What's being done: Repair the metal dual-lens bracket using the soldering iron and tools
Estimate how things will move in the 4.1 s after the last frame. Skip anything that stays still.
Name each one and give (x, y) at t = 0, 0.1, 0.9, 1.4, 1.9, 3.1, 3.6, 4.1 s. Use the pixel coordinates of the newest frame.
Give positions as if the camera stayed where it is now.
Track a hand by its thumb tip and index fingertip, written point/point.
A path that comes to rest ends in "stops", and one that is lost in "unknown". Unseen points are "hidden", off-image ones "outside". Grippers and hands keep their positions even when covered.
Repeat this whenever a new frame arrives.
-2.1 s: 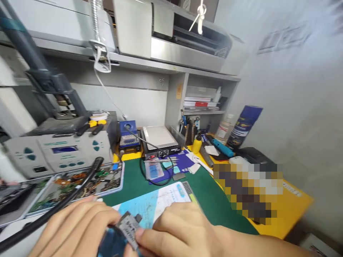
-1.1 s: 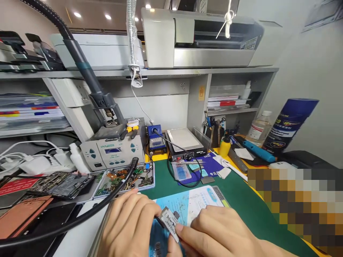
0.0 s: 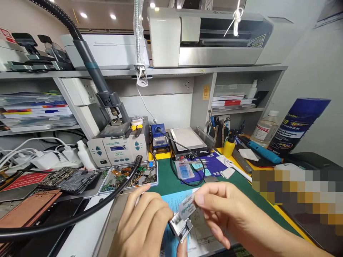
double-edge razor blade: (187, 206) (185, 216) (187, 231) (188, 235) (187, 234) (192, 230) (192, 240) (191, 251)
small metal phone bracket with flex cable: (181, 226) (182, 231) (185, 243) (188, 250) (187, 246) (188, 249) (184, 244) (184, 242)
left hand: (169, 225)/(174, 225) (171, 227)/(176, 225) (178, 247)/(178, 236) (184, 247)/(176, 237) (187, 239)/(177, 237) (182, 239)/(175, 238) (175, 247)/(176, 237) outside/(177, 237)
right hand: (195, 199)/(201, 216) (193, 202)/(205, 219) (192, 223)/(207, 236) (195, 227)/(207, 240) (194, 224)/(207, 231) (197, 221)/(210, 230) unknown

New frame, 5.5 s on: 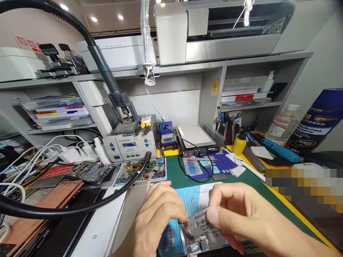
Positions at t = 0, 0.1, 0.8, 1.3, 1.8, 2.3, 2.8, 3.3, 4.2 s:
double-edge razor blade: (199, 223) (197, 230) (199, 228) (196, 228) (200, 220) (195, 225) (201, 226) (195, 232) (202, 189)
small metal phone bracket with flex cable: (193, 239) (194, 242) (193, 237) (193, 237) (193, 235) (193, 235) (192, 233) (191, 230) (192, 230)
left hand: (185, 247)/(188, 232) (185, 248)/(189, 231) (186, 243)/(188, 230) (187, 242)/(188, 230) (186, 242)/(189, 230) (187, 240)/(189, 230) (185, 238)/(188, 228) (192, 239)/(186, 227) (182, 238)/(189, 228)
right hand: (204, 214)/(218, 225) (202, 229)/(220, 235) (206, 224)/(224, 238) (208, 223)/(221, 242) (206, 217)/(221, 231) (200, 225)/(219, 235) (206, 225)/(225, 235) (204, 224)/(214, 242) (211, 186)/(226, 205)

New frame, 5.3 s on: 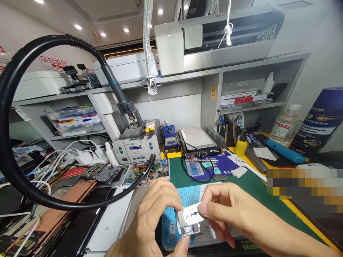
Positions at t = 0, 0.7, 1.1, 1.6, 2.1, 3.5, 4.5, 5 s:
double-edge razor blade: (193, 213) (194, 218) (199, 216) (199, 206) (199, 207) (193, 206) (194, 196) (194, 195)
small metal phone bracket with flex cable: (187, 224) (190, 228) (190, 225) (190, 210) (189, 212) (186, 211) (182, 201) (182, 200)
left hand: (181, 231)/(186, 216) (182, 232)/(188, 219) (182, 227)/(191, 216) (181, 216)/(181, 203) (188, 210)/(179, 225) (179, 213)/(176, 230) (177, 198)/(172, 216) (177, 198)/(173, 213)
right hand: (199, 209)/(212, 220) (199, 216)/(203, 223) (197, 229)/(204, 231) (193, 212)/(199, 217) (193, 212)/(199, 219) (203, 199)/(208, 209) (200, 207)/(210, 218) (201, 207)/(209, 219)

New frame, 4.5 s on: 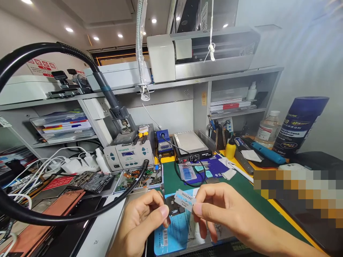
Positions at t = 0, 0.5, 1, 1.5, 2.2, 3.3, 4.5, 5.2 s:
double-edge razor blade: (185, 201) (185, 200) (187, 200) (190, 200) (191, 237) (184, 234) (185, 229) (186, 238)
small metal phone bracket with flex cable: (174, 206) (173, 205) (174, 203) (175, 202) (183, 247) (178, 242) (175, 231) (177, 236)
left hand: (169, 203)/(164, 222) (169, 203)/(165, 219) (169, 204)/(165, 220) (173, 206)/(169, 221) (179, 245)/(170, 246) (175, 232)/(169, 240) (173, 226)/(168, 236) (175, 232)/(169, 240)
right hand: (191, 211)/(200, 221) (191, 210)/(199, 222) (191, 214)/(199, 223) (190, 218)/(201, 228) (205, 240)/(218, 256) (190, 244)/(201, 245) (189, 238)/(201, 243) (189, 247)/(204, 252)

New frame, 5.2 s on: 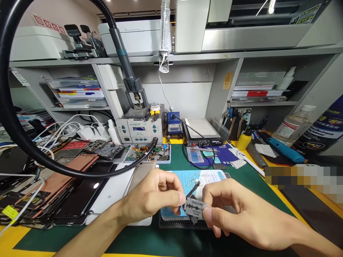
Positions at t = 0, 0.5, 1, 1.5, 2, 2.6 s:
double-edge razor blade: (196, 208) (192, 199) (192, 200) (190, 201) (191, 202) (190, 204)
right hand: (199, 216)/(213, 223) (198, 196)/(206, 203) (196, 195)/(203, 201) (195, 193)/(196, 197) (194, 196)/(199, 199) (192, 199)/(198, 200)

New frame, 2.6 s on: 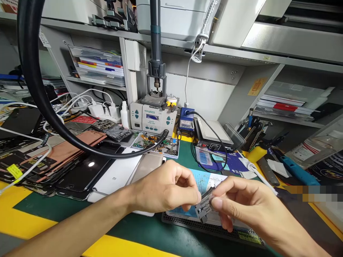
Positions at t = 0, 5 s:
double-edge razor blade: (206, 206) (214, 186)
small metal phone bracket with flex cable: (201, 205) (213, 191)
left hand: (202, 200)/(196, 206) (218, 190)/(201, 198)
right hand: (211, 201)/(213, 203) (222, 185)/(226, 192)

